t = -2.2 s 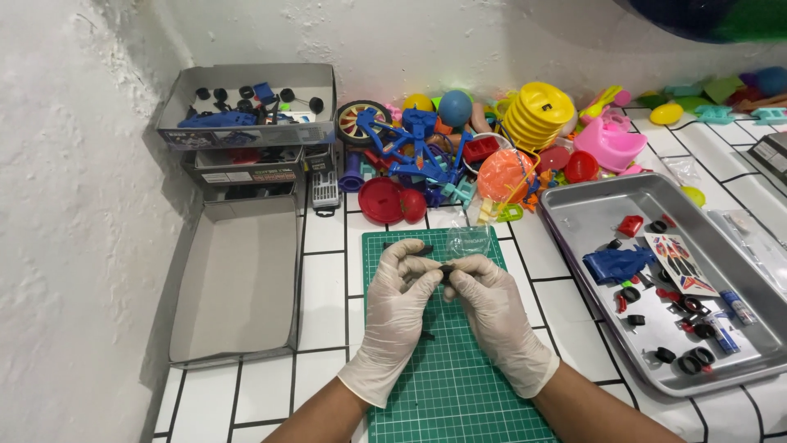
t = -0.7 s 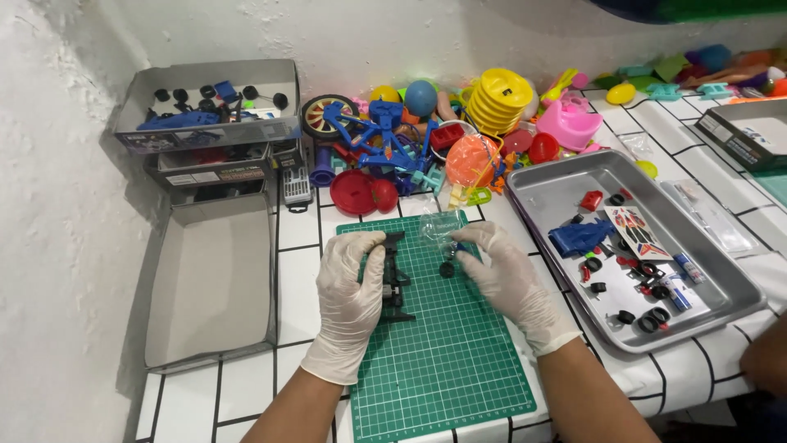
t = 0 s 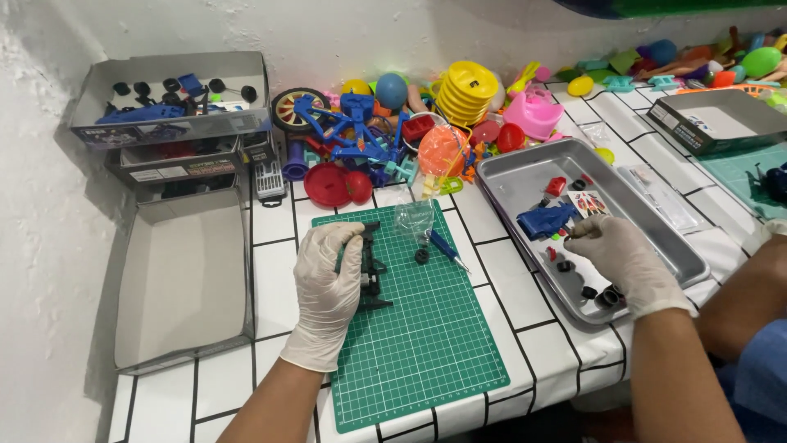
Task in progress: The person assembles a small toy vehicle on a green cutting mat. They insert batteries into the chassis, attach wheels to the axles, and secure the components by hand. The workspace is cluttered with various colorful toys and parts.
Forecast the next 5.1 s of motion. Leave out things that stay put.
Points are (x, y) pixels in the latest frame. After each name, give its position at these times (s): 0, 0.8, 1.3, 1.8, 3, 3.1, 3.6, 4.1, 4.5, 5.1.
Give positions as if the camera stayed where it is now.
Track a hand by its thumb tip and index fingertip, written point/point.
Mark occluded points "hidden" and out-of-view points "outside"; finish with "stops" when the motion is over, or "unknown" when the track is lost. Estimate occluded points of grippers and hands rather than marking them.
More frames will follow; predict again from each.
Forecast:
small black toy wheel: (566, 265) (463, 248) (381, 232) (382, 232) (383, 232) (384, 233) (386, 232) (386, 237) stops
left hand: (355, 237)/(357, 227) (401, 260)/(397, 236) (377, 239)/(371, 226) (377, 237)/(372, 234) (381, 240)/(379, 231) (381, 240)/(380, 231) (383, 237)/(381, 222) (389, 246)/(378, 223) stops
right hand: (565, 247)/(570, 243) (470, 266)/(461, 242) (385, 248)/(382, 219) (386, 247)/(386, 223) (386, 246)/(383, 224) (388, 248)/(383, 226) (394, 239)/(391, 217) (396, 248)/(392, 227) (396, 250)/(393, 236) (391, 246)/(389, 237)

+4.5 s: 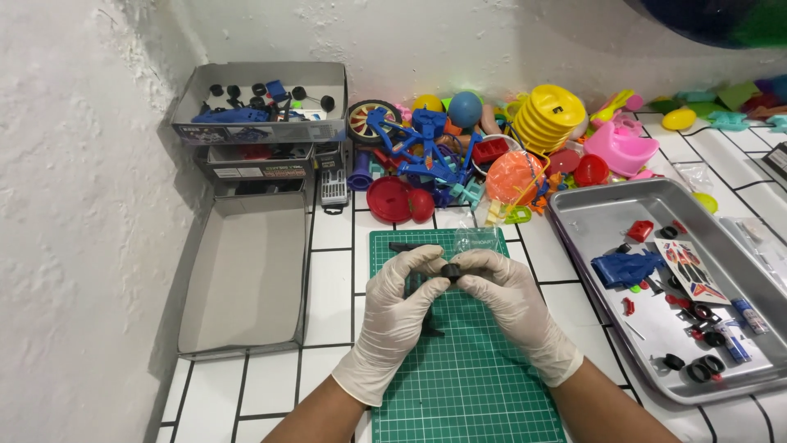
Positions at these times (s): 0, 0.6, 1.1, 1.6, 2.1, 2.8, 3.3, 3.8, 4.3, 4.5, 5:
small black toy wheel: (451, 271) (450, 273) (446, 265) (474, 257) (468, 282) (460, 290) stops
small black toy wheel: (673, 362) (673, 362) (673, 362) (673, 362) (673, 362) (673, 362) (673, 362) (659, 343) (645, 323) (528, 295) (449, 270)
left hand: (451, 279)/(436, 248) (449, 276)/(439, 249) (443, 266)/(432, 245) (432, 261)/(432, 243) (425, 262)/(430, 243) (434, 282)/(420, 236) (437, 313)/(420, 230) (438, 307)/(420, 226) (450, 310)/(437, 240) (475, 326)/(458, 270) (450, 277)/(443, 259)
right hand: (456, 280)/(454, 265) (452, 275)/(450, 266) (458, 270)/(455, 235) (477, 262)/(478, 245) (474, 279)/(473, 270) (674, 331)/(677, 336) (707, 352)/(715, 363) (687, 362)/(699, 368) (637, 328)/(641, 322) (529, 302)/(526, 276) (457, 276)/(453, 251)

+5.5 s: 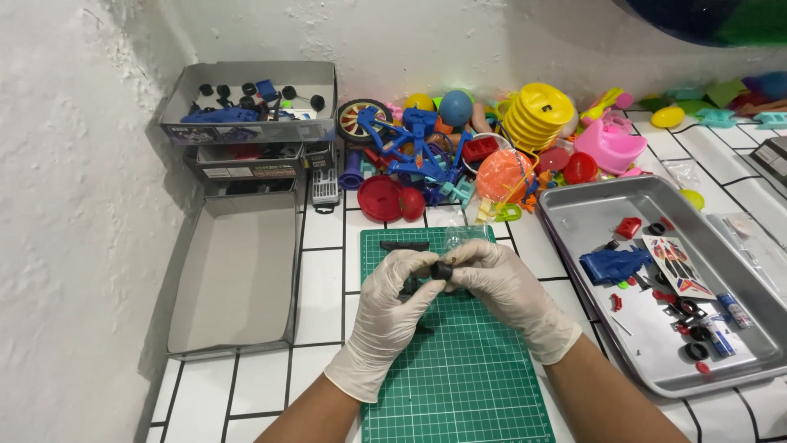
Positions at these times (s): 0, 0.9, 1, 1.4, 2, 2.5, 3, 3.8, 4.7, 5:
small black toy wheel: (440, 271) (443, 269) (442, 270) (441, 271) (472, 266) (467, 284) (467, 284) (467, 284) hidden hidden
small black toy wheel: (700, 333) (700, 333) (700, 333) (700, 333) (700, 333) (700, 333) (700, 333) (712, 341) (432, 269) (436, 265)
left hand: (443, 277)/(436, 257) (443, 281)/(439, 259) (440, 280)/(437, 258) (436, 277)/(437, 262) (420, 268)/(416, 235) (427, 272)/(426, 244) (428, 279)/(430, 256) (424, 281)/(429, 257) (431, 271)/(428, 255) (433, 270)/(431, 258)
right hand: (447, 278)/(447, 258) (439, 287)/(441, 259) (436, 286)/(440, 261) (435, 282)/(440, 261) (470, 277)/(464, 260) (480, 263)/(475, 247) (690, 347)/(709, 346) (698, 345)/(698, 328) (428, 272)/(432, 257) (433, 275)/(440, 253)

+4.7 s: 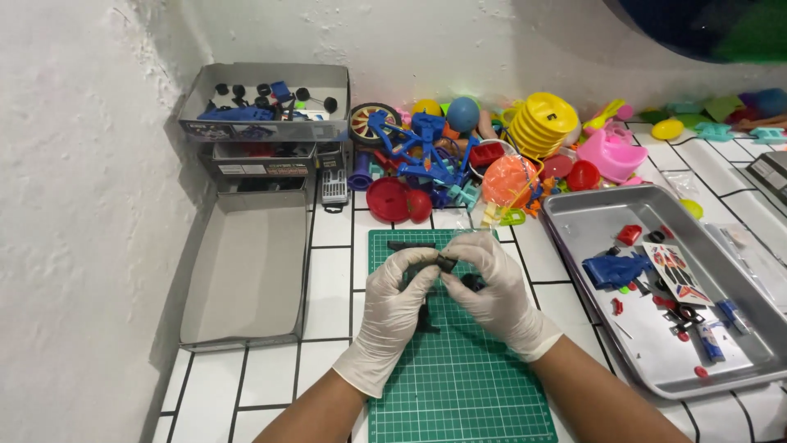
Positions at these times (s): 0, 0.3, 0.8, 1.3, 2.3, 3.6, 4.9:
small black toy wheel: (445, 262) (448, 259) (452, 263) (451, 266) (450, 259) (443, 263) (492, 281)
left hand: (439, 268)/(436, 253) (440, 268)/(439, 256) (444, 271)/(441, 263) (441, 276)/(440, 269) (438, 270)/(440, 251) (442, 263)/(437, 248) (392, 248)/(405, 236)
right hand: (436, 269)/(441, 254) (441, 273)/(448, 251) (441, 276)/(449, 257) (448, 282)/(453, 261) (452, 273)/(449, 255) (451, 271)/(446, 250) (493, 292)/(481, 266)

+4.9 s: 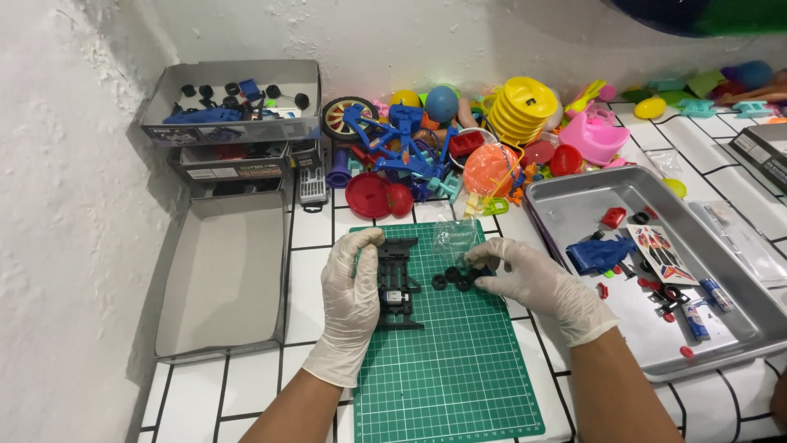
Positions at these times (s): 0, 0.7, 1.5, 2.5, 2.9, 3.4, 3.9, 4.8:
small black toy wheel: (451, 274) (460, 273) (471, 288) (452, 281) stops
small black toy wheel: (476, 273) (480, 273) (484, 273) (474, 278) (479, 273) (469, 289) stops
left hand: (369, 247)/(381, 233) (363, 241)/(372, 231) (431, 281)/(425, 275) (379, 247)/(384, 231) (374, 244)/(379, 230) (372, 242)/(378, 231) (378, 250)/(404, 244) (754, 337)/(774, 353)
right hand: (478, 284)/(465, 258) (454, 283)/(455, 277) (490, 283)/(485, 267) (469, 294)/(457, 268) (471, 283)/(459, 259) (470, 301)/(472, 292) (476, 235)/(477, 226) (491, 224)/(488, 218)

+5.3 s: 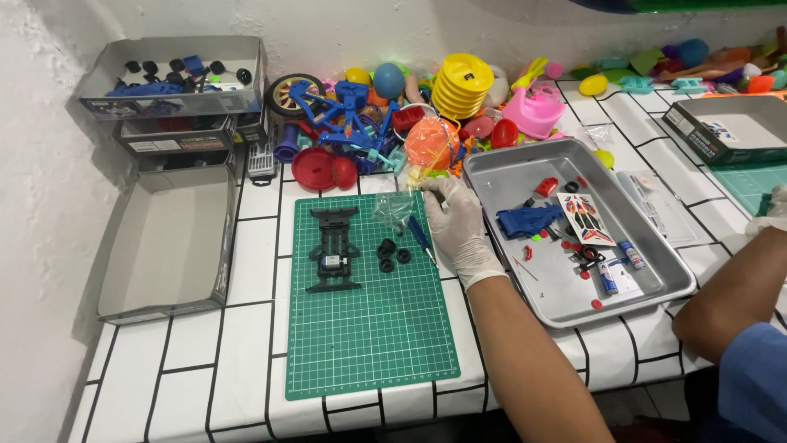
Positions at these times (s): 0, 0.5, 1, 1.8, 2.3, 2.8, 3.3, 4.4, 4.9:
right hand: (424, 192)/(419, 186) (423, 192)/(419, 187) (429, 195)/(421, 189) (524, 192)/(525, 187) (570, 236)/(567, 240) (520, 209)/(522, 207) (409, 246)/(408, 242) (411, 246)/(417, 252) (425, 244)/(426, 253)

